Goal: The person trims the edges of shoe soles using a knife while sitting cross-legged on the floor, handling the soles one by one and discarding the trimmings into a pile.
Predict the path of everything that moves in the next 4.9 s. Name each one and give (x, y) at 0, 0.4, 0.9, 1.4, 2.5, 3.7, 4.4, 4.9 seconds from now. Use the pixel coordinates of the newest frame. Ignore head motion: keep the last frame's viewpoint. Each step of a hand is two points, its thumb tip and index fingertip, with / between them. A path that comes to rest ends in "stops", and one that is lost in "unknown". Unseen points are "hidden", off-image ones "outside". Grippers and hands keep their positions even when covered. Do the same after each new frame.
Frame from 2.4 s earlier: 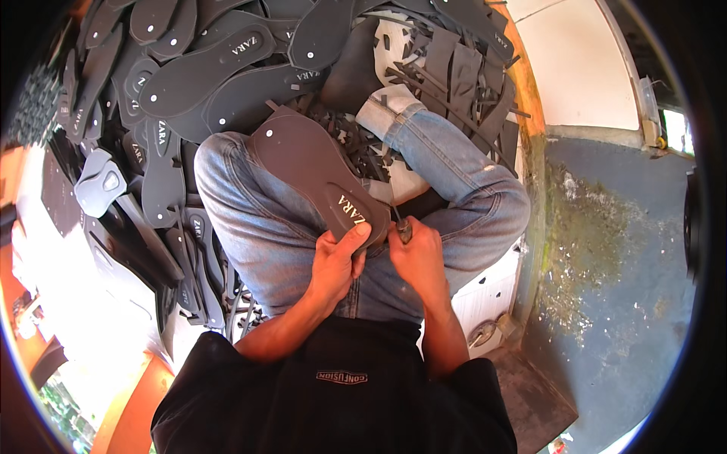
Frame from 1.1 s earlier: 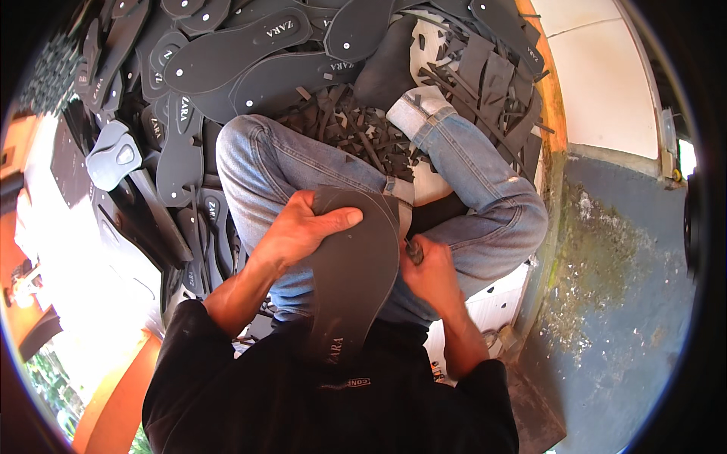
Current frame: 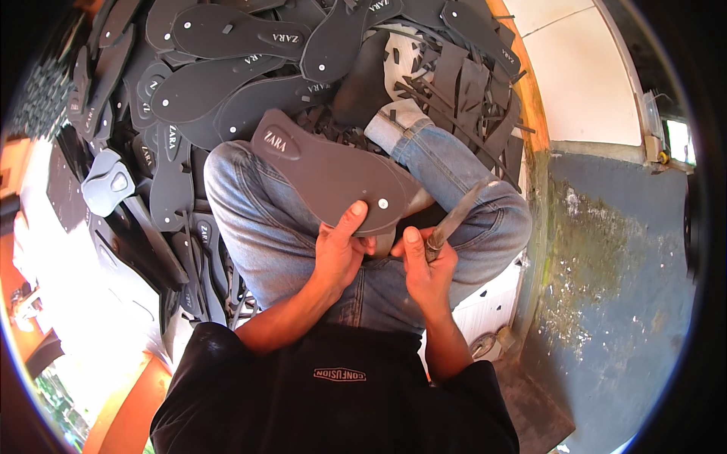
black ZARA sole: (332, 176) (332, 192) (318, 210) (312, 216) hidden hidden hidden hidden
dark-handled trimming knife: (452, 220) (418, 247) (405, 261) (396, 261) (399, 207) (388, 216) (432, 207) (432, 217)
left hand: (357, 201)/(365, 206) (359, 217)/(367, 220) (337, 246)/(345, 245) (331, 261)/(337, 255) (183, 141)/(187, 137) (199, 260)/(190, 254) (228, 279)/(218, 270) (244, 269)/(243, 258)
right hand: (406, 231)/(408, 245) (408, 254)/(418, 271) (401, 274)/(410, 281) (393, 277)/(401, 273) (387, 217)/(395, 224) (375, 220)/(389, 216) (405, 220)/(407, 232) (400, 232)/(401, 243)

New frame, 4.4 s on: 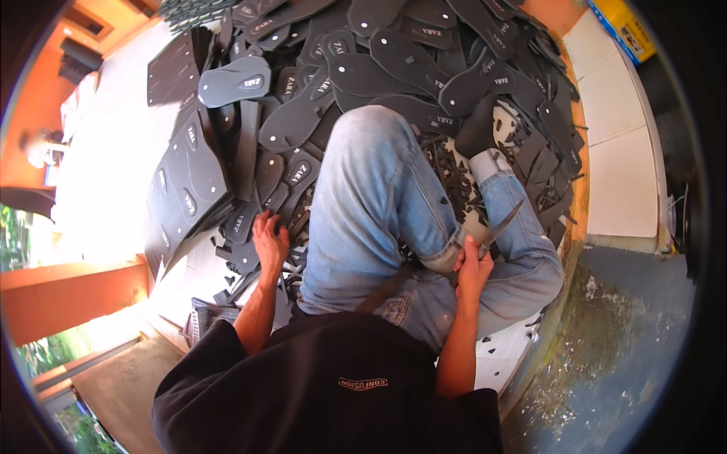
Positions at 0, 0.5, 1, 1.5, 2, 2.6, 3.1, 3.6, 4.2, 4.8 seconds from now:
dark-handled trimming knife: (495, 233) (495, 237) (498, 243) (473, 249) (472, 246) (460, 163) (470, 159) (473, 153) (445, 143) (460, 151)
long black-handled knife: hidden hidden hidden (261, 199) (302, 152) (453, 155) (382, 111) (377, 113) (426, 137) (424, 129)
left hand: (282, 230)/(278, 218) (303, 229)/(306, 220) (305, 220)/(297, 208) (271, 231)/(275, 225) (297, 194)/(300, 193) (418, 171)/(415, 181) (368, 141)/(364, 138) (378, 141)/(372, 138) (388, 155)/(391, 167) (394, 146)/(389, 141)
right hand: (471, 236)/(468, 248) (467, 241)/(462, 252) (471, 243)/(466, 255) (436, 264)/(438, 265) (455, 272)/(448, 266) (469, 184)/(464, 186) (468, 175)/(457, 187) (467, 159)/(456, 168) (452, 156)/(454, 155) (466, 169)/(456, 177)

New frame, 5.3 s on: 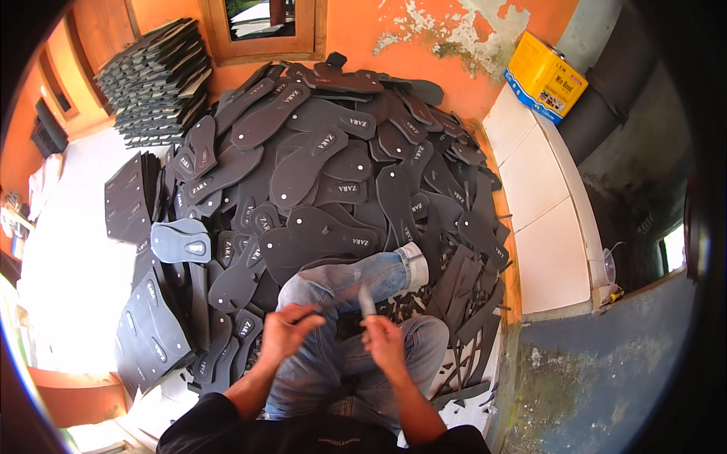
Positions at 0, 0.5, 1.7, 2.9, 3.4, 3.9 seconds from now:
dark-handled trimming knife: (367, 304) (366, 302) (368, 291) (341, 295) (414, 331) (415, 343)
long black-handled knife: (335, 302) (336, 301) (336, 286) (329, 300) (236, 365) hidden
left hand: (313, 318)/(308, 307) (315, 314)/(310, 303) (307, 314)/(304, 308) (303, 315)/(297, 309) (234, 398)/(229, 394) (161, 352)/(169, 350)
right hand: (374, 319)/(369, 325) (373, 315)/(368, 321) (371, 313)/(366, 316) (359, 312)/(353, 317) (412, 347)/(411, 349) (405, 357)/(418, 350)

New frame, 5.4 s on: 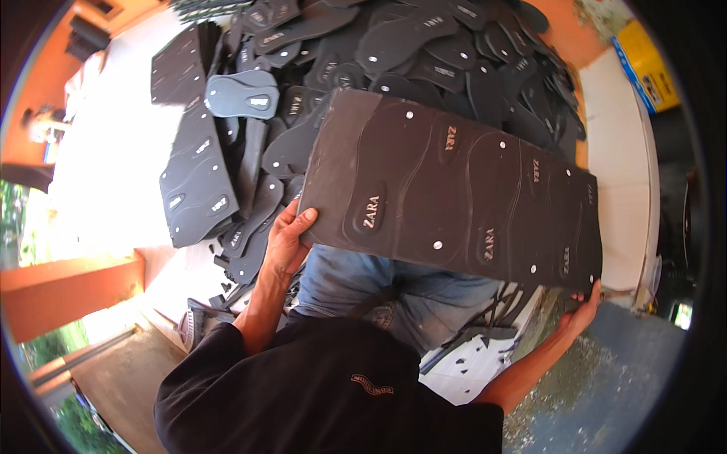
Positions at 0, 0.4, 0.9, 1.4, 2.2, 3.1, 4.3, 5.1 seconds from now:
dark-handled trimming knife: hidden (515, 306) (447, 300) (421, 329) (414, 318) hidden hidden (432, 149)
black rubber sheet of ZARA soles: (454, 191) (486, 219) (493, 226) (491, 234) (485, 230) (481, 226) (480, 218) (516, 213)
long black rubber offcut strip: hidden hidden hidden hidden hidden hidden (420, 218) (273, 144)
left hand: (312, 215)/(318, 199) (410, 242)/(408, 240) (420, 271)/(414, 280) (430, 272)/(420, 295) (428, 278)/(420, 294) (429, 276)/(422, 289) (430, 277)/(420, 298) (302, 249)/(315, 258)
right hand: (595, 281)/(586, 280) (498, 306)/(496, 304) (420, 312)/(420, 308) (409, 333)/(410, 329) (405, 318)/(403, 319) (411, 277)/(421, 262) (406, 234)/(411, 228) (406, 174)/(403, 176)

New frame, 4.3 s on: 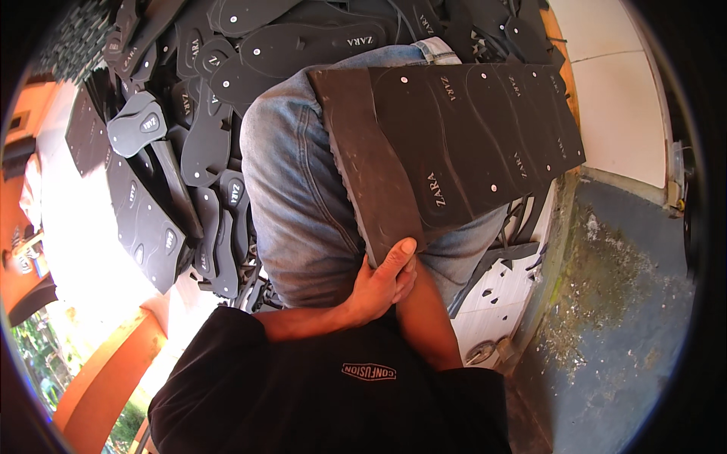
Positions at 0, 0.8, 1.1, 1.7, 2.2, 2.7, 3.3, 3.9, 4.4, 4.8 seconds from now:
dark-handled trimming knife: hidden (352, 69) (504, 198) (446, 284) (439, 299) (426, 298) (428, 290) hidden hidden hidden
black rubber sheet of ZARA soles: (452, 138) (502, 117) (502, 117) (494, 182) (502, 208) (483, 200) (467, 182) (463, 184) stops
long black rubber offcut strip: (369, 165) (154, 172) hidden hidden hidden hidden hidden hidden hidden hidden
left hand: (409, 239)/(405, 267) (234, 270)/(259, 268) (289, 183)/(317, 170) (393, 214)/(400, 222) (392, 223)/(401, 233) (384, 221)/(393, 235) (395, 229)/(399, 240) (402, 234)/(402, 250) (414, 237)/(415, 250) (415, 235)/(414, 252)
right hand: (369, 182)/(374, 172) (331, 116)/(328, 119) (443, 224)/(442, 220) (427, 302)/(426, 298) (427, 317)/(425, 313) (418, 313)/(416, 312) (418, 294)/(416, 297) (396, 264)/(403, 241) (392, 225)/(403, 205) (398, 194)/(410, 179)

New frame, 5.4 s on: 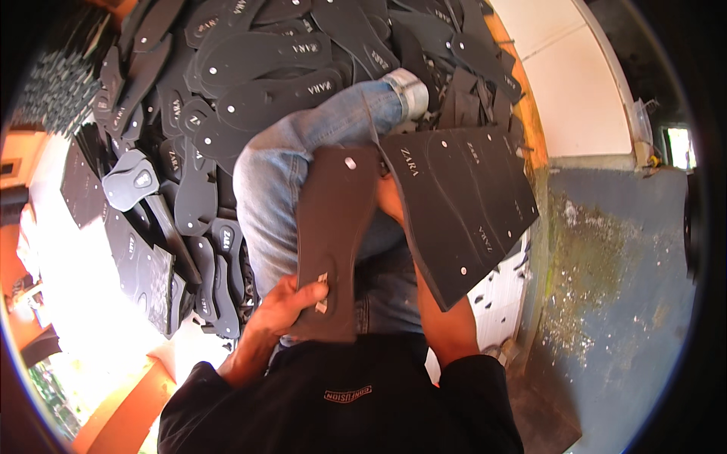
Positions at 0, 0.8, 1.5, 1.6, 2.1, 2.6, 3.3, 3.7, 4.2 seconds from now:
dark-handled trimming knife: (373, 134) (359, 239) (523, 222) (505, 195) (411, 271) (391, 226) (505, 217) (470, 278) (447, 285)
black rubber sheet of ZARA soles: (460, 204) (465, 199) (454, 160) (446, 118) (424, 105) stops
black ZARA sole: (333, 238) (310, 280) (314, 288) (323, 285) (338, 292) (351, 290) (393, 171) (390, 214) (373, 226)
left hand: (321, 291)/(331, 296) (280, 201)/(292, 205) (311, 213)/(313, 206) (315, 208)/(319, 207) (346, 221)/(345, 229) (368, 234)/(365, 235) (410, 225)/(414, 219) (425, 238)/(431, 248) (408, 264)/(412, 267)
right hand: (374, 177)/(386, 168) (339, 284)/(338, 285) (504, 213)/(497, 219) (484, 200)/(473, 207) (395, 267)/(415, 285) (389, 235)/(403, 244) (444, 228)/(441, 243) (454, 278)/(460, 298) (437, 292)/(445, 304)

